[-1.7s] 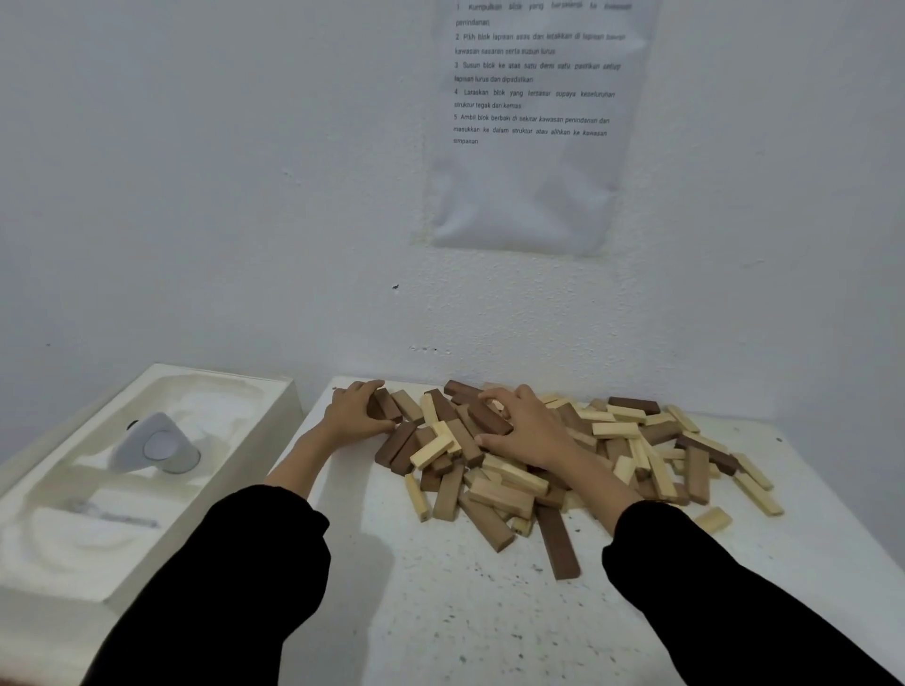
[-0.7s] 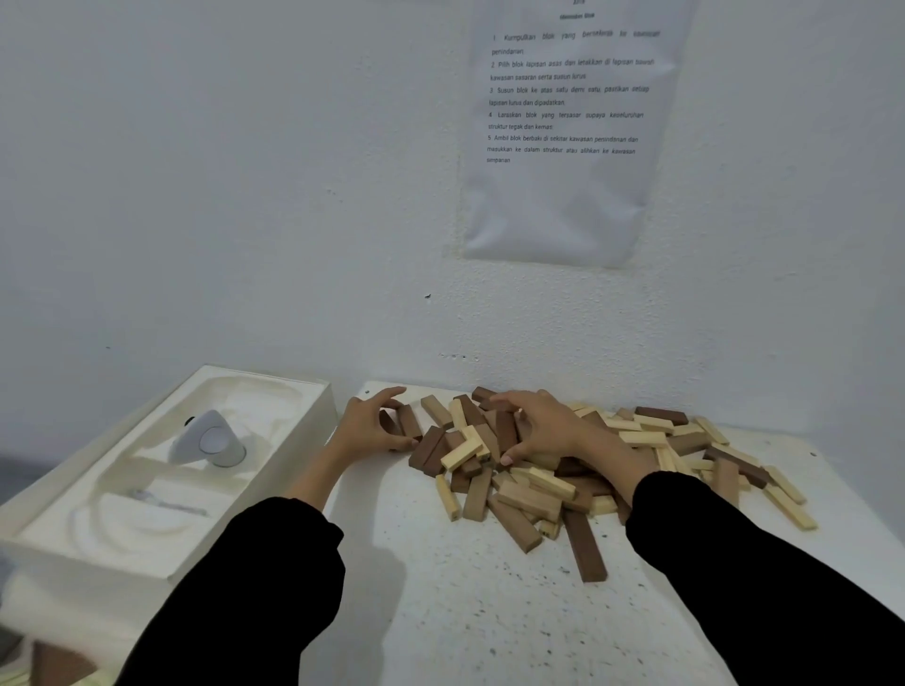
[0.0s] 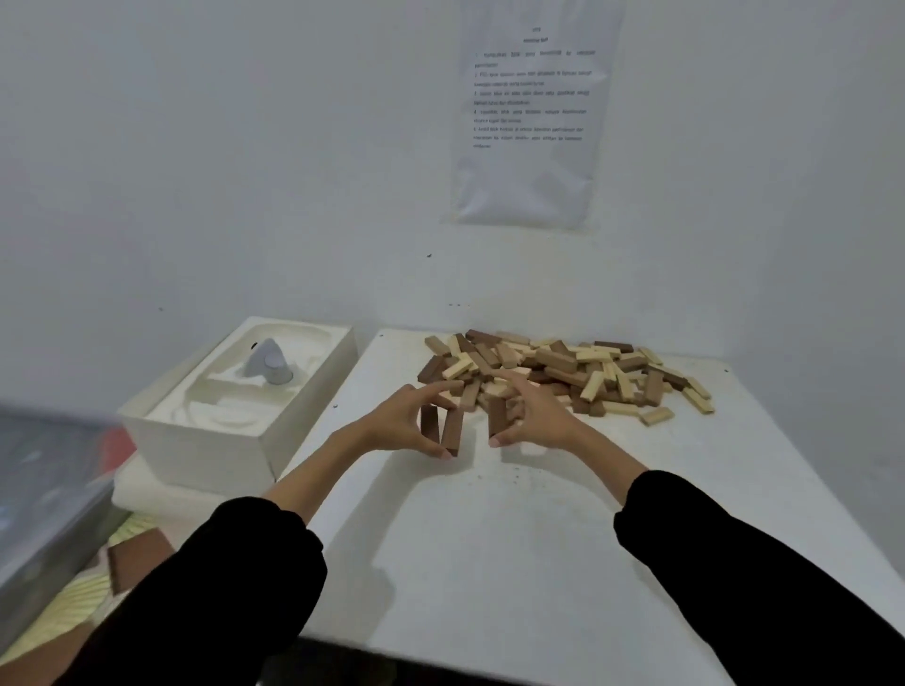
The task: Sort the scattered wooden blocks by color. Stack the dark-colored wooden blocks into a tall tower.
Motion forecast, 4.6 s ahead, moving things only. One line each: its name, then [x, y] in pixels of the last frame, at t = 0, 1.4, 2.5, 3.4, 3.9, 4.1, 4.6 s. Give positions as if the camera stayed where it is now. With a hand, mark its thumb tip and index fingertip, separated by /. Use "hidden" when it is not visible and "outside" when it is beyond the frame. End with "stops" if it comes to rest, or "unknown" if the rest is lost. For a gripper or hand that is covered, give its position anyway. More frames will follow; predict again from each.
dark brown wooden block: [430, 423] [441, 514] [442, 516] [441, 517] [431, 514] [400, 513] [344, 507]
medium brown wooden block: [452, 429] [462, 516] [463, 520] [462, 519] [452, 517] [420, 515] [364, 508]
dark brown wooden block: [498, 417] [481, 521] [483, 522] [483, 522] [472, 520] [440, 519] [384, 511]
left hand: [448, 456]/[460, 386] [451, 551]/[465, 462] [455, 556]/[464, 462] [450, 551]/[457, 488] [441, 550]/[451, 489] [407, 549]/[423, 488] [349, 542]/[369, 482]
right hand: [487, 444]/[490, 372] [460, 554]/[477, 468] [461, 559]/[471, 479] [465, 556]/[471, 485] [446, 552]/[461, 484] [412, 551]/[430, 483] [353, 544]/[376, 475]

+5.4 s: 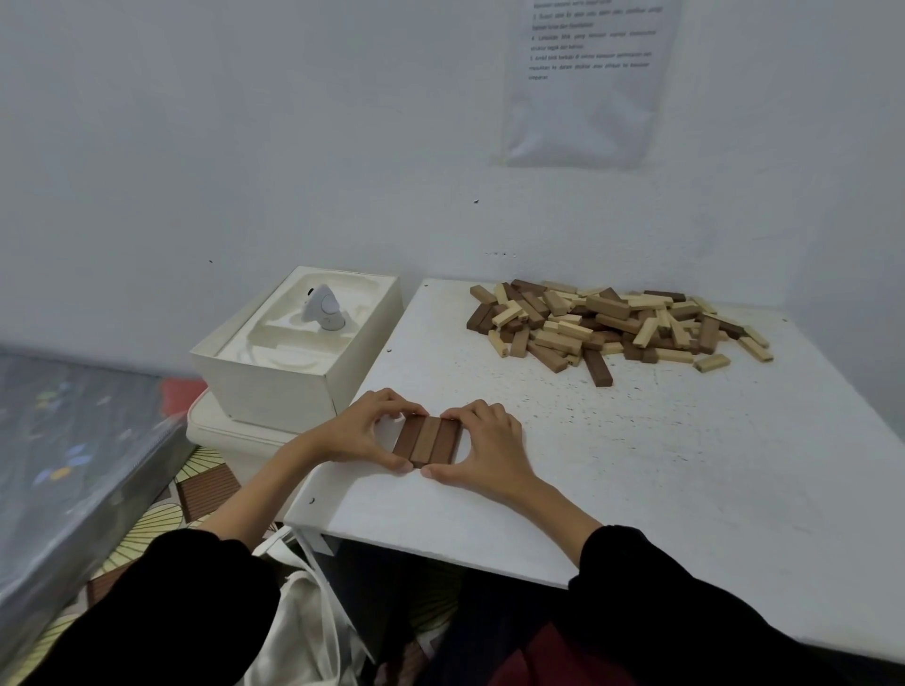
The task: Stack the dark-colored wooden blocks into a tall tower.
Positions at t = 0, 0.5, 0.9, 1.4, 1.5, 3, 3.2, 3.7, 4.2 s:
dark brown wooden block: [597, 368] [597, 368] [597, 368] [597, 368] [597, 368] [624, 378] [623, 377] [628, 374] [627, 430]
tan wooden block: [547, 356] [547, 356] [547, 356] [547, 356] [547, 356] [544, 365] [544, 368] [557, 360] [553, 436]
left hand: [415, 467]/[432, 415] [413, 470]/[431, 407] [444, 383]/[457, 376] [531, 358]/[531, 341] [543, 361]/[537, 336] [528, 354]/[555, 343] [525, 360]/[551, 354] [551, 375]/[560, 350] [543, 439]/[563, 428]
right hand: [423, 467]/[439, 410] [422, 470]/[438, 406] [484, 427]/[502, 379] [581, 382]/[595, 358] [584, 378]/[598, 356] [619, 387]/[614, 365] [619, 388]/[613, 365] [631, 394]/[619, 366] [643, 446]/[612, 423]

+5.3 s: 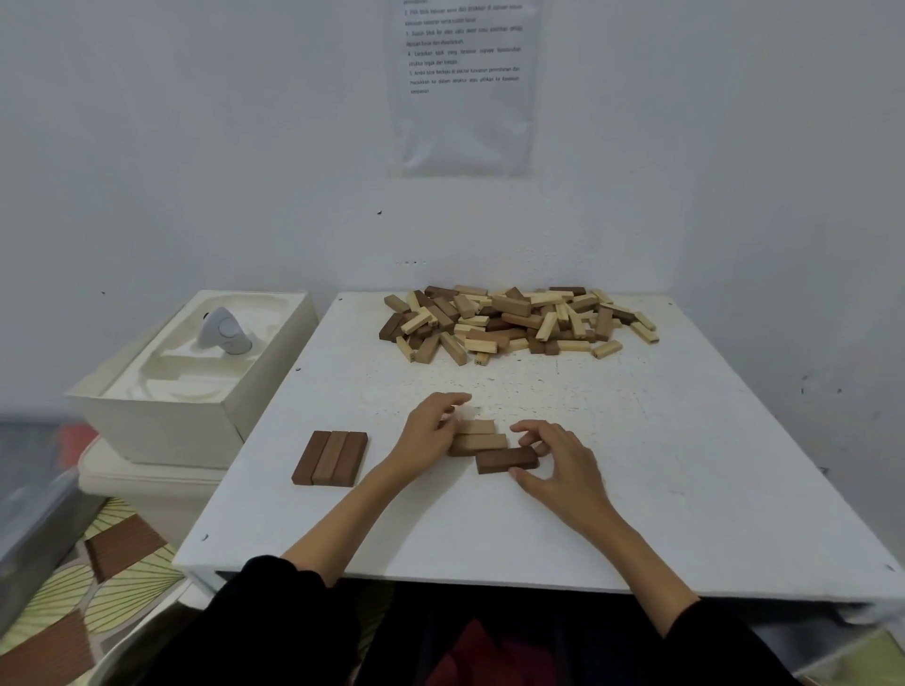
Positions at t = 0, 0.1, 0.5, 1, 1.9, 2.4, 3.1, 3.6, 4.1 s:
dark brown wooden block: [506, 460] [504, 460] [494, 460] [486, 458] [485, 457] [485, 457] [485, 457] [483, 460] [394, 459]
tan wooden block: [479, 444] [478, 443] [484, 441] [484, 440] [484, 438] [484, 438] [484, 438] [483, 443] [397, 443]
tan wooden block: [475, 427] [474, 426] [481, 427] [481, 424] [483, 424] [483, 424] [483, 424] [484, 429] [398, 426]
left hand: [458, 411]/[468, 393] [455, 409]/[463, 394] [456, 424]/[428, 399] [491, 467]/[444, 409] [473, 469]/[464, 404] [473, 465]/[466, 410] [471, 474]/[466, 407] [470, 473]/[478, 394] [379, 470]/[396, 395]
right hand: [509, 470]/[511, 431] [504, 469]/[511, 428] [479, 477]/[521, 407] [474, 489]/[516, 418] [501, 472]/[503, 402] [508, 480]/[516, 429] [498, 469]/[507, 403] [492, 473]/[494, 421] [405, 473]/[415, 416]

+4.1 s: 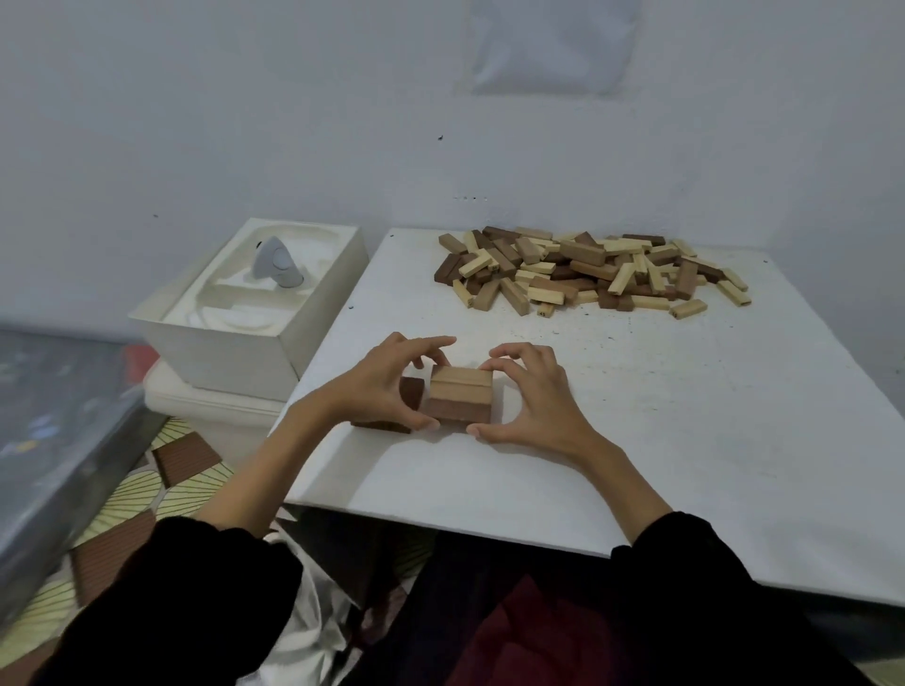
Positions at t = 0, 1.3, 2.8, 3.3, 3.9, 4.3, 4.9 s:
dark brown wooden block: [457, 410] [381, 407] stops
tan wooden block: [460, 393] [386, 390] stops
tan wooden block: [461, 376] [391, 374] stops
tan wooden block: [515, 296] [515, 296] [515, 296] [515, 296] [514, 287] [517, 287] [527, 353]
medium brown wooden block: [554, 287] [554, 287] [554, 287] [554, 287] [554, 286] [594, 310] [567, 387]
left hand: [442, 421]/[460, 343] [362, 418]/[390, 366] [336, 337]/[350, 330] [537, 307]/[534, 302] [515, 294]/[506, 272] [518, 286]/[512, 281] [537, 346]/[531, 340]
right hand: [469, 426]/[477, 366] [385, 422]/[406, 368] [413, 372]/[435, 350] [579, 332]/[586, 306] [566, 301]/[556, 278] [608, 285]/[602, 299] [557, 361]/[556, 352]

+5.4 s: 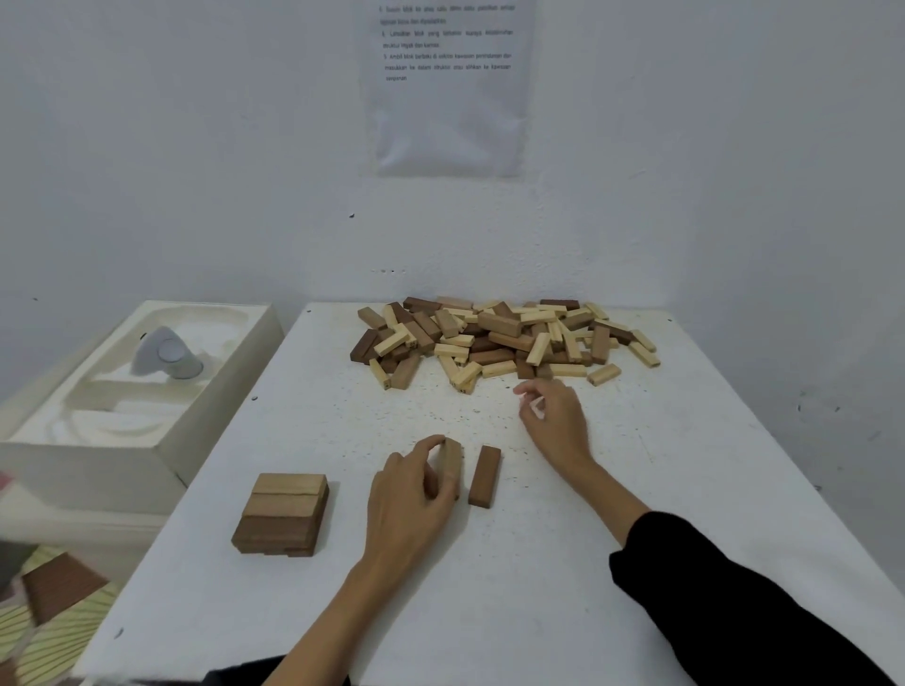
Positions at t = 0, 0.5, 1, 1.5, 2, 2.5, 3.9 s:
tan wooden block: [450, 467] [466, 467] [468, 469] [466, 477] [466, 476] [469, 475] [469, 482]
light brown wooden block: [544, 369] [544, 370] [594, 358] [516, 483] stops
left hand: [449, 461]/[451, 436] [473, 470]/[466, 433] [477, 471]/[467, 436] [494, 500]/[483, 439] [484, 509]/[482, 431] [494, 512]/[492, 444] [488, 518]/[486, 448]
right hand: [523, 402]/[514, 391] [539, 375]/[544, 358] [573, 360]/[580, 347] [506, 443]/[502, 438] [507, 518]/[497, 435] [500, 505]/[495, 433] [494, 514]/[491, 445]

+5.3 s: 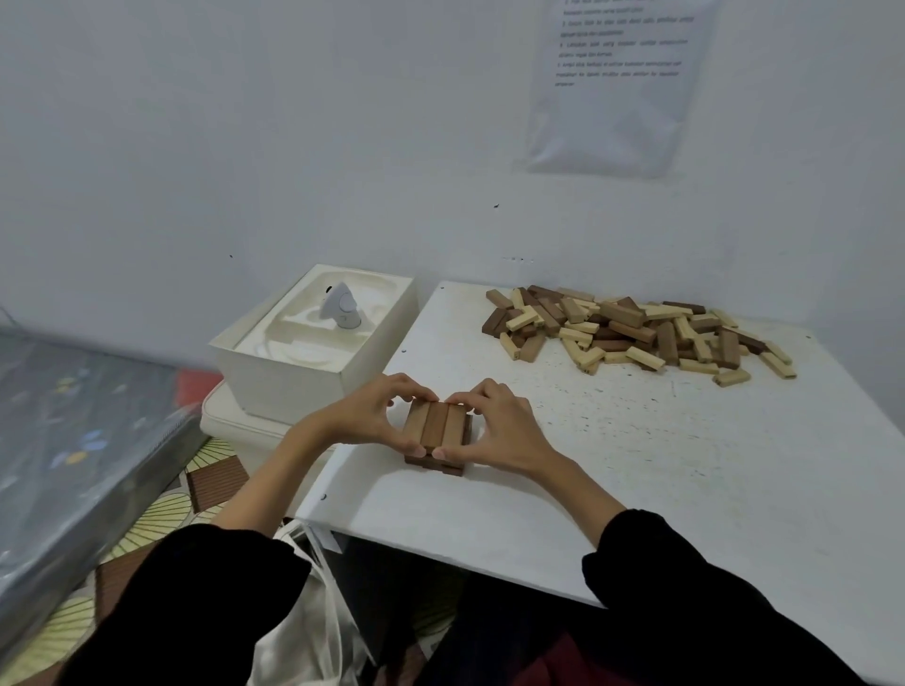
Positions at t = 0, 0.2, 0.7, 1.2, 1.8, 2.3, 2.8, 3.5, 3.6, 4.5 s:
left hand: [427, 453]/[440, 402] [430, 452]/[445, 402] [429, 450]/[448, 402] [423, 479]/[447, 393] [429, 476]/[443, 381] stops
right hand: [434, 448]/[441, 399] [436, 446]/[445, 395] [435, 449]/[448, 396] [435, 483]/[455, 394] [437, 471]/[471, 379] [438, 466]/[472, 379] [442, 468]/[476, 379] [436, 469]/[454, 400] [437, 466]/[452, 402] [443, 471]/[468, 390]

